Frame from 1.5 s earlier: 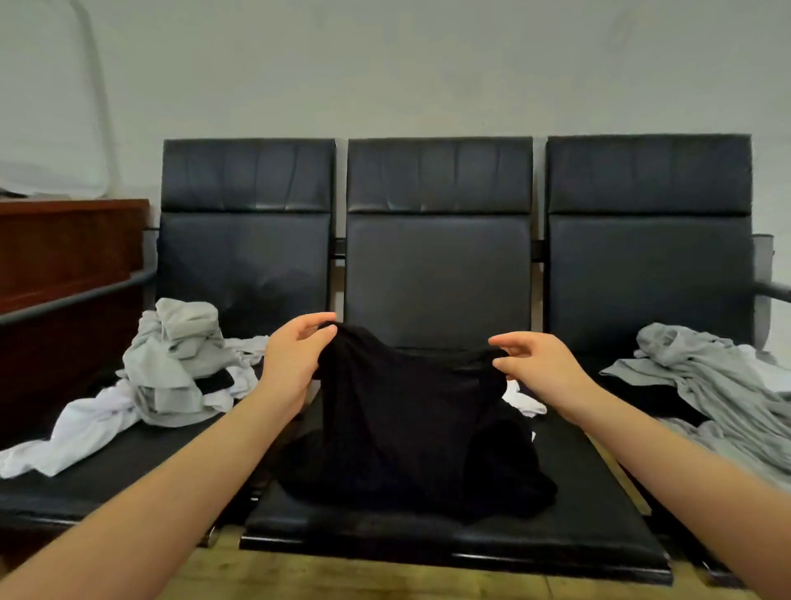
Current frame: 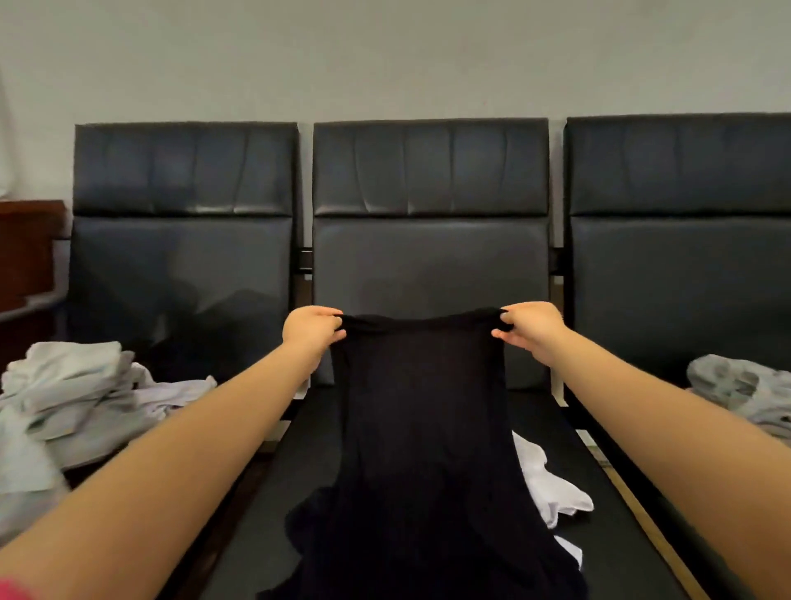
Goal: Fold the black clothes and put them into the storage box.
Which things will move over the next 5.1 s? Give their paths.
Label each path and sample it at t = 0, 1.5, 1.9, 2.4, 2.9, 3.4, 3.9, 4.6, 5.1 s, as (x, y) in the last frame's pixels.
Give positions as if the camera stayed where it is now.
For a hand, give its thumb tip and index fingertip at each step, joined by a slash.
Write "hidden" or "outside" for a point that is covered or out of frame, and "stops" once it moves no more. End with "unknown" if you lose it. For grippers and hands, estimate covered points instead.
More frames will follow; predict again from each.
black tank top: (423, 476) (418, 539) (421, 538) (418, 547) (418, 547) (425, 480) (409, 529) (428, 514) outside
left hand: (338, 325)/(344, 318) (262, 457)/(269, 435) (288, 468)/(259, 436) (306, 540)/(298, 509) (331, 584)/(322, 521) (263, 414)/(268, 385) (312, 582)/(320, 537) (275, 464)/(293, 448) outside
right hand: (502, 320)/(499, 311) (555, 447)/(553, 436) (559, 483)/(578, 452) (545, 568)/(543, 527) outside/(510, 585) (622, 416)/(605, 383) (546, 543)/(531, 507) (589, 475)/(571, 451) outside

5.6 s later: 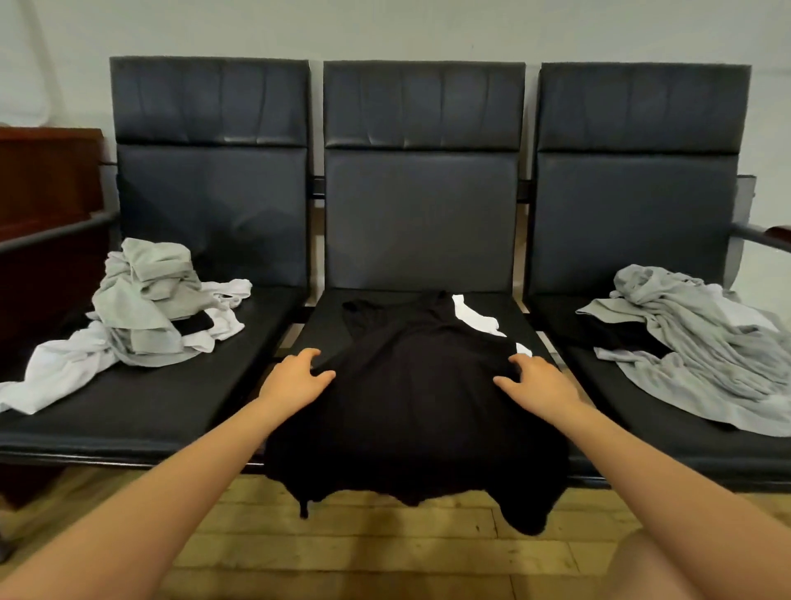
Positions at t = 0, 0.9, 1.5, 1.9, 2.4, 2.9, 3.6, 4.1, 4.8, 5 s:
black tank top: (418, 408) (423, 418) (421, 414) (415, 426) (419, 418) (405, 384) (395, 345) (417, 436) (418, 427) (414, 418)
left hand: (333, 373)/(316, 350) (363, 352)/(366, 330) (322, 360)/(324, 345) (298, 338)/(306, 327) (313, 336)/(318, 321) (357, 300)/(350, 292) (335, 228)/(340, 224) (347, 375)/(359, 369) (345, 349)/(350, 337) (342, 336)/(350, 326)
right hand: (494, 375)/(511, 356) (492, 347)/(499, 344) (506, 322)/(507, 318) (518, 328)/(520, 320) (507, 331)/(503, 317) (424, 291)/(438, 289) (432, 217)/(431, 219) (463, 360)/(461, 353) (451, 340)/(449, 325) (458, 322)/(454, 317)

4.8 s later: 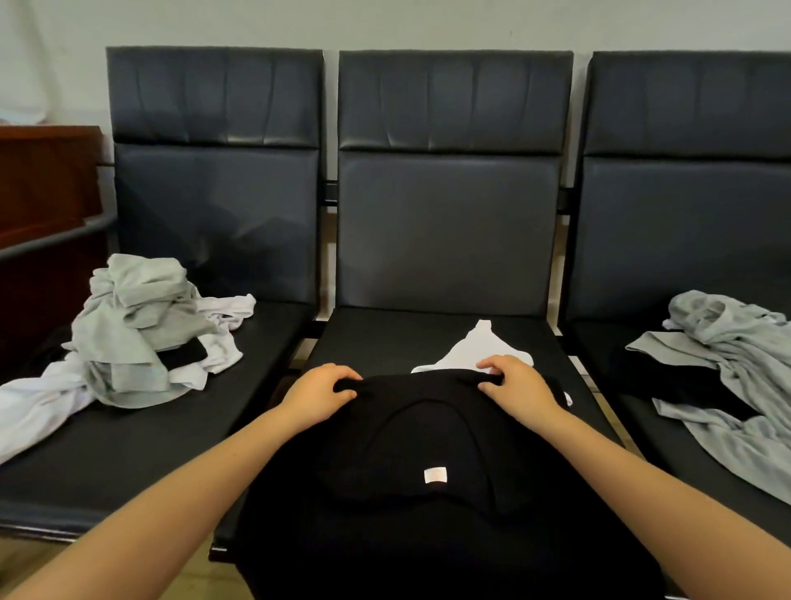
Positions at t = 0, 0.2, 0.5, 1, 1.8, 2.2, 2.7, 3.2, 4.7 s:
black tank top: (439, 489) (434, 477) (430, 433) (446, 458) (442, 439) (439, 436) (438, 429) (447, 456) (431, 397)
left hand: (355, 391)/(361, 375) (352, 373)/(361, 361) (364, 311)/(368, 302) (388, 358)/(387, 337) (390, 560)/(413, 536) (391, 526)/(407, 500) (314, 476)/(335, 459) (342, 495)/(373, 490) (329, 351)/(332, 330)
right hand: (480, 384)/(477, 365) (488, 362)/(484, 355) (490, 308)/(487, 302) (479, 346)/(479, 325) (446, 572)/(428, 548) (439, 503)/(431, 508) (565, 442)/(550, 440) (575, 486)/(558, 490) (548, 365)/(558, 352)

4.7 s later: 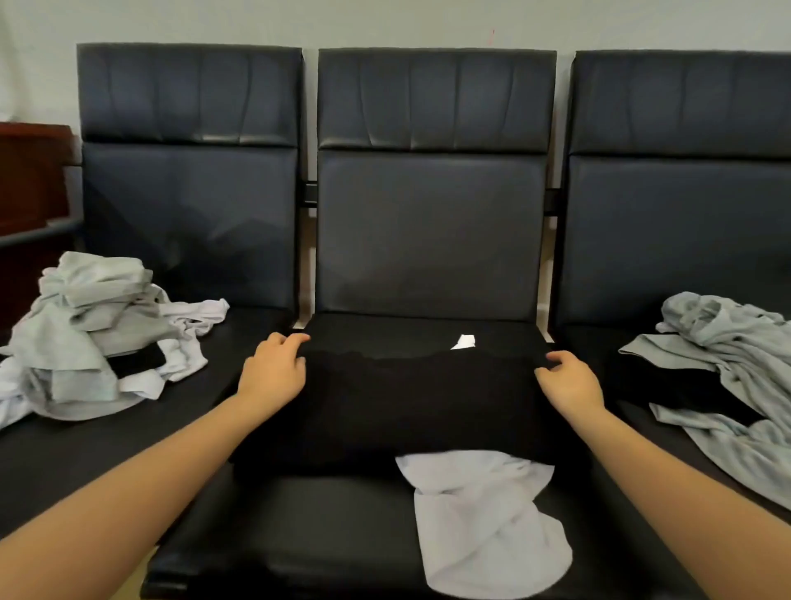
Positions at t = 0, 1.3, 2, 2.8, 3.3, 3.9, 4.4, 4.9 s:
black tank top: (414, 406) (407, 411) (333, 435) (385, 420) (368, 415) (371, 411) (363, 410) (294, 423)
left hand: (300, 355)/(304, 332) (331, 435)/(332, 407) (280, 414)/(291, 399) (386, 398)/(373, 376) (321, 365)/(320, 348) (357, 422)/(357, 388) (323, 425)/(330, 403) (213, 388)/(233, 390)
right hand: (537, 369)/(548, 355) (544, 407)/(560, 391) (338, 396)/(327, 393) (426, 419)/(437, 383) (425, 415)/(436, 383) (420, 390)/(439, 370) (415, 395)/(431, 374) (282, 338)/(296, 330)

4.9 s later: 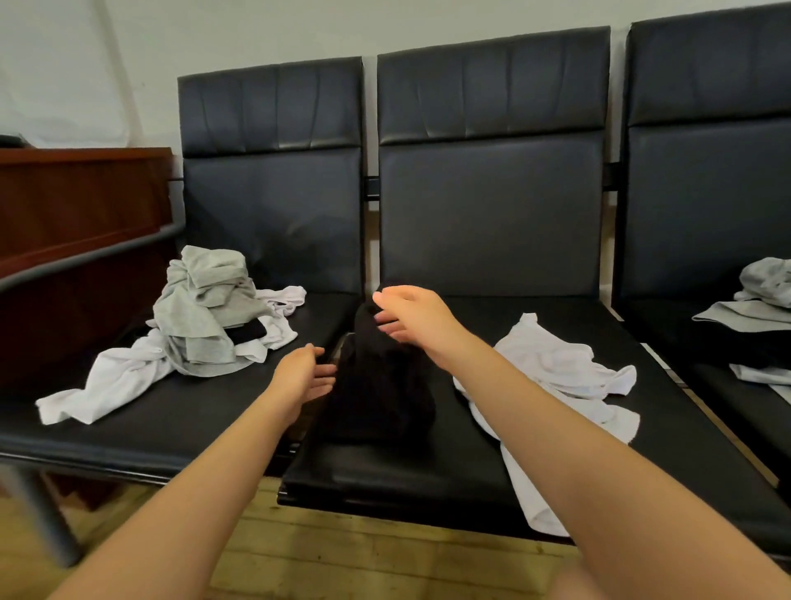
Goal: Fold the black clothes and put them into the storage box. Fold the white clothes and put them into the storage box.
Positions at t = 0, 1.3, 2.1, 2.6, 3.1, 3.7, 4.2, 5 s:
black tank top: (377, 384) (441, 418) (447, 418) (297, 352) outside outside outside hidden
left hand: (313, 348)/(326, 353) (394, 377)/(388, 337) (407, 397)/(414, 359) (225, 326)/(213, 289) outside outside outside (448, 373)/(462, 364)
right hand: (375, 298)/(382, 295) (472, 375)/(473, 348) (490, 381)/(488, 370) (349, 310)/(360, 300) outside outside outside (540, 372)/(531, 353)

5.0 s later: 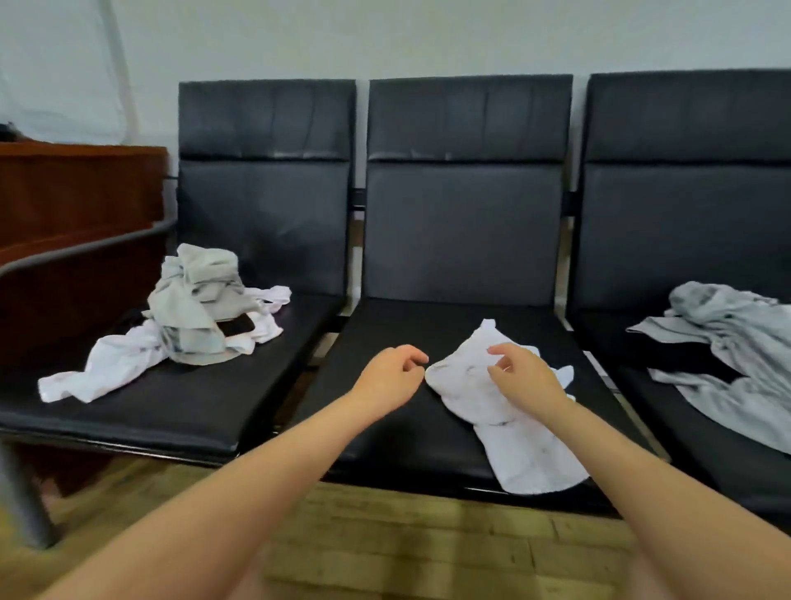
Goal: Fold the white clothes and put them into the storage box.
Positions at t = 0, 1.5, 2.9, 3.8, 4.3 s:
white tank top: (504, 408) (468, 401) (454, 383) (460, 394) (459, 402)
left hand: (416, 366)/(428, 359) (390, 337)/(398, 337) (367, 326)/(374, 327) (355, 334)/(365, 327) (358, 337)/(370, 332)
right hand: (492, 368)/(487, 352) (486, 342)/(474, 347) (494, 317)/(489, 319) (493, 346)/(485, 336) (479, 372)/(496, 390)

